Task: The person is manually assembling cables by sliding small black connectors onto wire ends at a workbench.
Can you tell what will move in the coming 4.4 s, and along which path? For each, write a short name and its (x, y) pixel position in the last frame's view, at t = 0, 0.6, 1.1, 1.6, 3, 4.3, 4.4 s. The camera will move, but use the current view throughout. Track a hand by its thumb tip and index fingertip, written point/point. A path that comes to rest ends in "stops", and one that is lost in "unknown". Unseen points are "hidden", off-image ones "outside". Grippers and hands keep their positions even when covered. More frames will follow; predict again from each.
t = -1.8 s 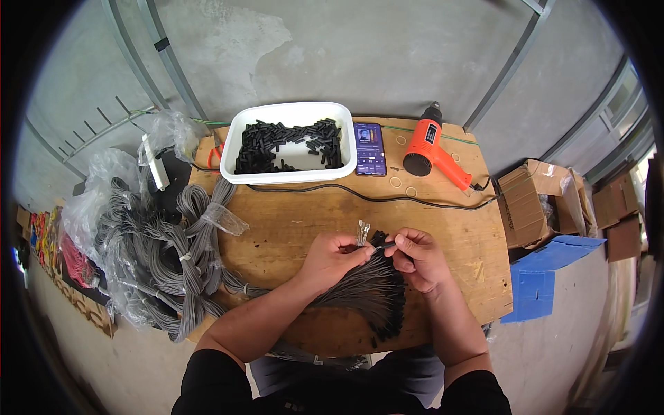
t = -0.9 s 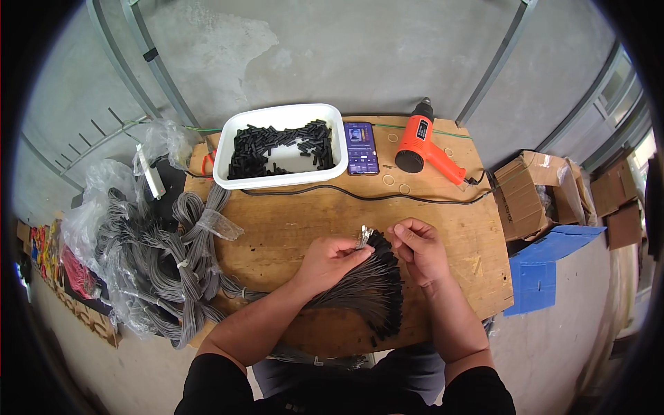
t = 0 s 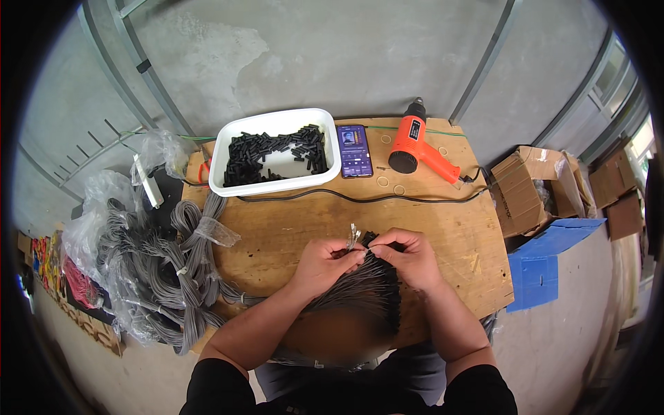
small black connector sleeve: hidden (398, 228) (393, 226) (374, 239) (374, 242) hidden hidden
right hand: (376, 248)/(373, 245) (400, 225)/(395, 221) (399, 222)/(393, 218) (384, 239)/(380, 231) (385, 237)/(384, 233) (385, 235)/(382, 229) (383, 239)/(379, 234)

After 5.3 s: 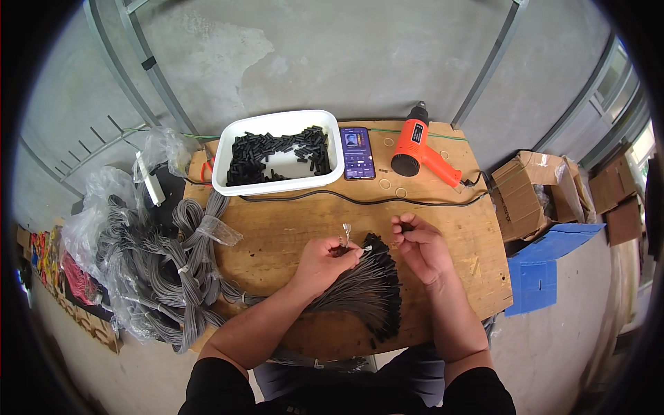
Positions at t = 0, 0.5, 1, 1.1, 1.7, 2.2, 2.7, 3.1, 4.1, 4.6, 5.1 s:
small black connector sleeve: (403, 227) (397, 230) (384, 233) (381, 236) (374, 243) (373, 247) (378, 242) (379, 246) hidden hidden hidden
right hand: (405, 230)/(402, 217) (404, 225)/(400, 218) (392, 232)/(388, 227) (389, 236)/(386, 231) (380, 245)/(380, 237) (380, 250)/(380, 242) (390, 238)/(386, 234) (390, 236)/(384, 240) (380, 244)/(377, 239) (377, 247)/(377, 246) (409, 220)/(406, 211)

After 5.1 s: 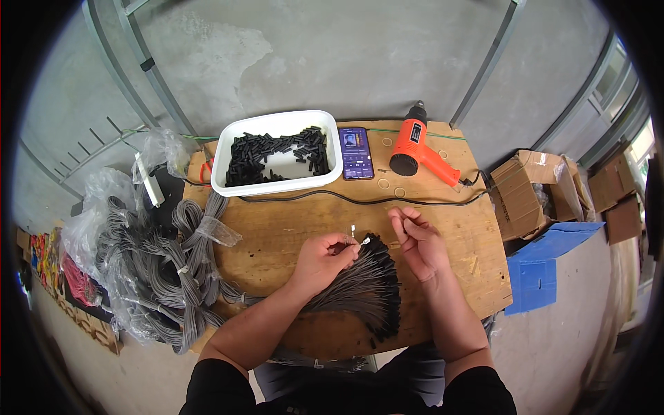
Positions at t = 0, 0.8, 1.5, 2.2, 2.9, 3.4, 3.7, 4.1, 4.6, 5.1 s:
right hand: (409, 219)/(406, 210) (393, 231)/(387, 225) (384, 241)/(379, 233) (385, 240)/(379, 236) (391, 233)/(383, 234) (389, 235)/(383, 241) (387, 237)/(380, 243) (388, 239)/(378, 243) (429, 204)/(427, 201) (431, 166)/(438, 154)

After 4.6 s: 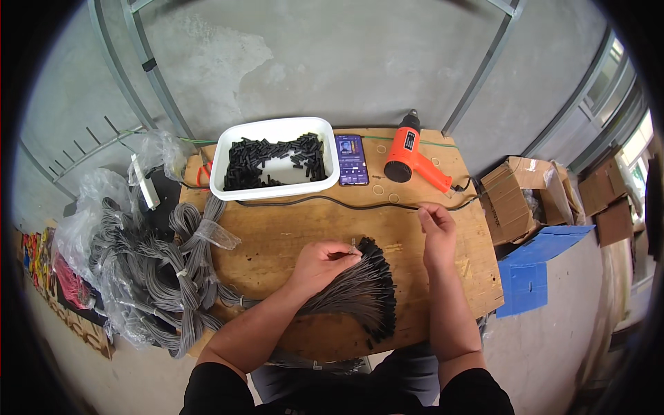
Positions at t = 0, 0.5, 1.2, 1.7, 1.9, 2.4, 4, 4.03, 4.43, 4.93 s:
handful of black connector sleeves: hidden hidden hidden hidden (253, 173) (276, 160) (381, 234) (382, 233) (378, 232) (390, 238)
left hand: (357, 259)/(357, 256) (352, 253)/(353, 243) (358, 247)/(359, 244) (350, 234)/(355, 241) (349, 233)/(355, 240) (349, 232)/(355, 238) (349, 246)/(351, 248) (348, 246)/(350, 248) (346, 247)/(347, 243) (341, 242)/(343, 243)
right hand: (421, 209)/(420, 207) (423, 173)/(430, 162) (398, 140)/(401, 125) (263, 188)/(252, 166) (257, 189)/(248, 172) (270, 158)/(267, 152) (362, 237)/(361, 237) (362, 238)/(361, 238) (359, 235)/(358, 234) (386, 219)/(373, 217)

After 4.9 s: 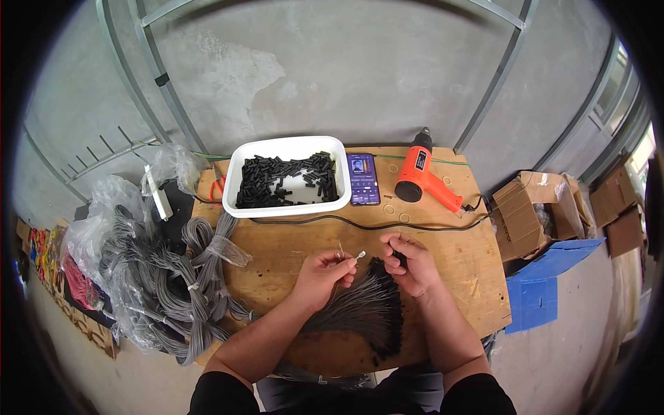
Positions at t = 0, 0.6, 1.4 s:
right hand: (396, 240)/(383, 237) (373, 262)/(370, 262) (385, 250)/(379, 244)

